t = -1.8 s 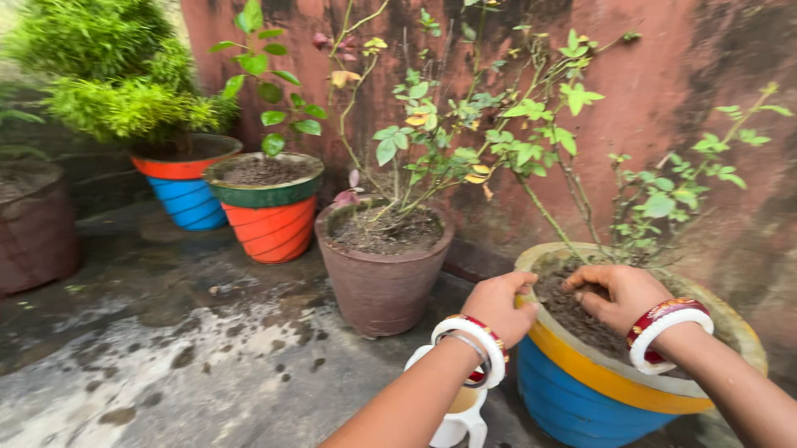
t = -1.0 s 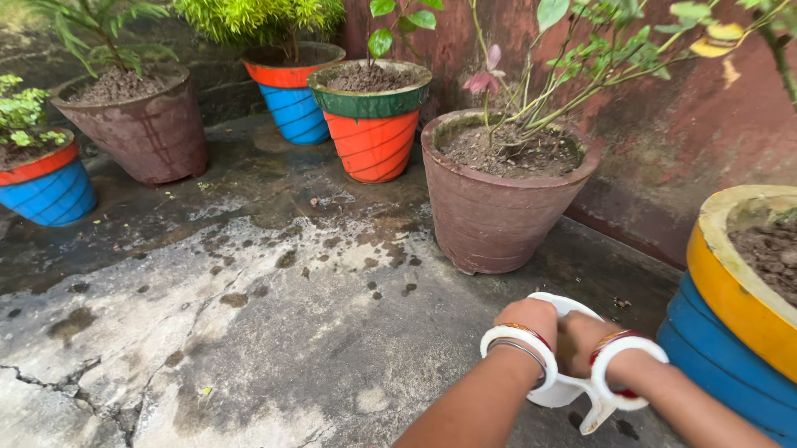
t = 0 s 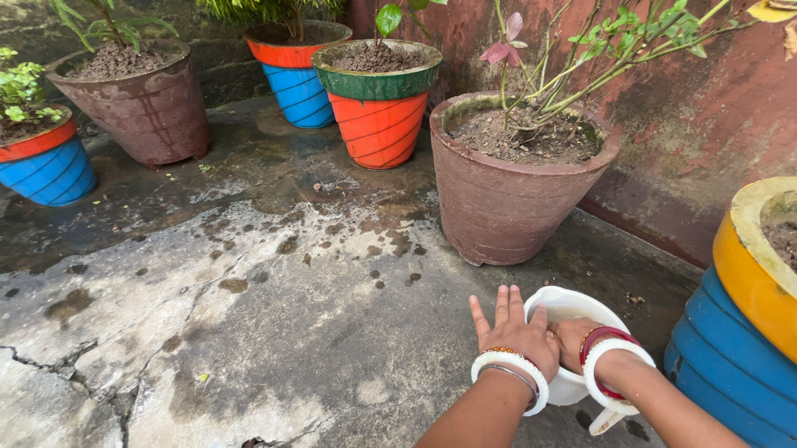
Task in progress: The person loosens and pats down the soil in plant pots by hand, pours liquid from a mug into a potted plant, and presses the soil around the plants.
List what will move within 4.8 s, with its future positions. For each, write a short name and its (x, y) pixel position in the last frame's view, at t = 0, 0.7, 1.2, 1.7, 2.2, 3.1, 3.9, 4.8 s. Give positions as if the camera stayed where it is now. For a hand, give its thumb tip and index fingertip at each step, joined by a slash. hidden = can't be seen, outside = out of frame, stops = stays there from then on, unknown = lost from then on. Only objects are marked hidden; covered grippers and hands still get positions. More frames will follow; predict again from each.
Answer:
white plastic mug with blue flowers: (572, 347) (572, 347) (572, 347) (572, 347) (572, 347) (558, 331) outside outside
left hand: (548, 335)/(537, 308) (543, 340)/(537, 307) (545, 340)/(537, 304) (538, 336)/(527, 306) (572, 357)/(571, 351) (557, 369)/(537, 330) outside unknown
right hand: (545, 339)/(547, 340) (549, 351)/(541, 337) (552, 353)/(553, 339) (556, 330)/(562, 330) (590, 337)/(589, 294) (598, 323)/(586, 308) outside outside

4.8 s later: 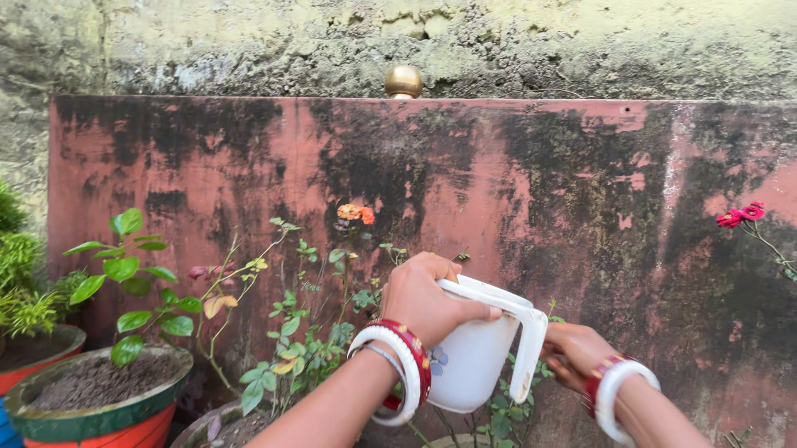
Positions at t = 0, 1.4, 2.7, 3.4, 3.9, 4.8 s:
white plastic mug with blue flowers: (473, 343) (506, 314) (506, 319) (509, 313) (512, 306) (586, 333)
left hand: (493, 315)/(459, 285) (529, 292)/(499, 272) (526, 297)/(496, 274) (528, 292)/(498, 271) (530, 286)/(495, 275) (501, 340)/(509, 343)
right hand: (535, 331)/(536, 349) (506, 336)/(498, 339) (512, 335)/(512, 341) (502, 344)/(499, 338) (567, 265)/(542, 310) (595, 273)/(597, 289)

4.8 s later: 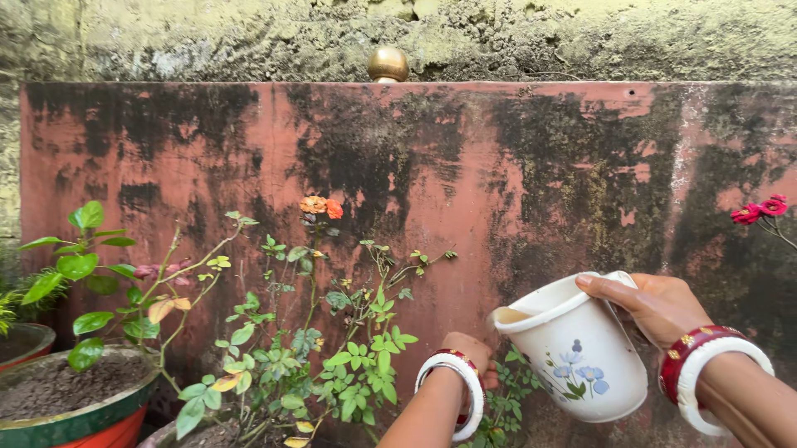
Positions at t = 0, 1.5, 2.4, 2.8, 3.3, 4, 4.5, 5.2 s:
white plastic mug with blue flowers: (575, 348) (535, 345) (458, 329) (458, 325) (453, 318) (509, 344) (732, 401) outside
left hand: (483, 349)/(493, 352) (542, 330)/(506, 306) (467, 304)/(456, 280) (476, 307)/(457, 273) (477, 294)/(443, 272) (537, 311)/(491, 294) (789, 380)/(701, 353) outside
right hand: (586, 281)/(589, 297) (598, 289)/(617, 323) (482, 342)/(474, 353) (491, 354)/(487, 364) (494, 358)/(486, 362) (603, 294)/(585, 335) outside outside

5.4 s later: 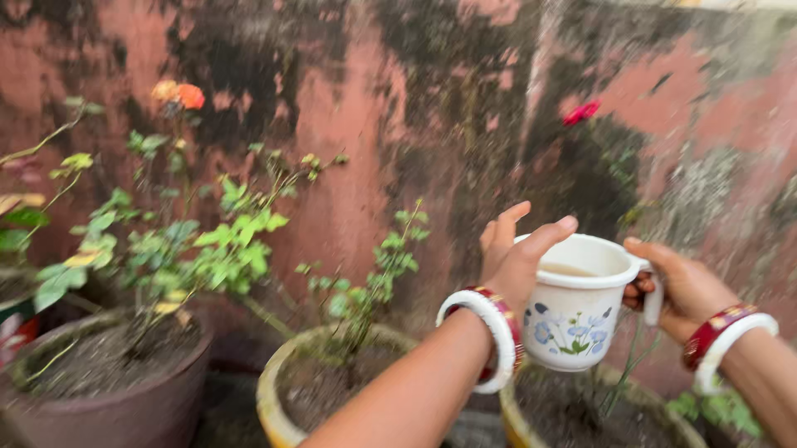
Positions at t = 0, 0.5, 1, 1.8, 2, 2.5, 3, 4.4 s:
white plastic mug with blue flowers: (570, 302) (533, 391) outside outside outside outside outside hidden
left hand: (566, 224)/(523, 202) (506, 303)/(487, 283) (528, 436)/(499, 399) outside outside outside outside outside/(591, 405)
right hand: (632, 237)/(642, 262) (579, 362)/(582, 381) outside outside outside outside outside outside/(618, 411)

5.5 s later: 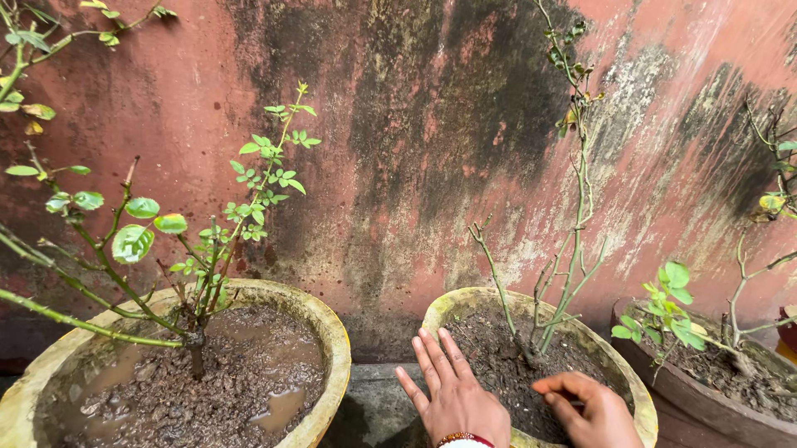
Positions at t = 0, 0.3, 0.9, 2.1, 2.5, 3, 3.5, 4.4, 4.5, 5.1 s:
left hand: (482, 394)/(434, 333) (470, 391)/(427, 331) (487, 394)/(438, 337) (477, 398)/(448, 345) (474, 396)/(448, 342) (476, 394)/(450, 342) (478, 394)/(450, 342) (482, 394)/(455, 341) (481, 396)/(455, 341) (564, 401)/(524, 329)
right hand: (547, 396)/(540, 386) (488, 370)/(474, 349) (477, 355)/(481, 350) (534, 405)/(514, 402) (524, 423)/(519, 412) (583, 387)/(584, 385) (576, 409)/(568, 399) (581, 405)/(572, 400) (577, 407)/(565, 398) (594, 405)/(591, 387)

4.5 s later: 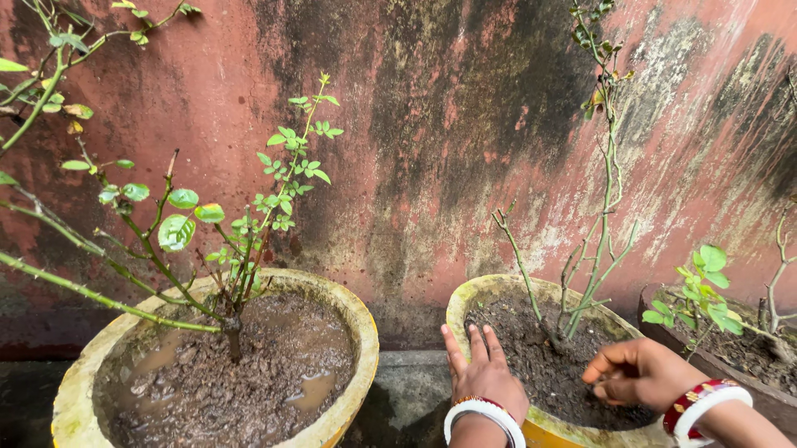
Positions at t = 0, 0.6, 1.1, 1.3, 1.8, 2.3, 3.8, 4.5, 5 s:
left hand: (508, 380)/(479, 328) (592, 383)/(551, 315) (542, 383)/(529, 308) (539, 384)/(528, 308) (544, 383)/(528, 313) (542, 380)/(528, 310) (547, 387)/(533, 315) (515, 383)/(456, 329) (517, 398)/(452, 336)
right hand: (601, 391)/(590, 383) (619, 389)/(615, 371) (623, 385)/(608, 359) (609, 393)/(599, 378) (620, 340)/(612, 335) (587, 402)/(576, 380) (582, 402)/(575, 394) (547, 362)/(531, 345) (478, 340)/(467, 322)

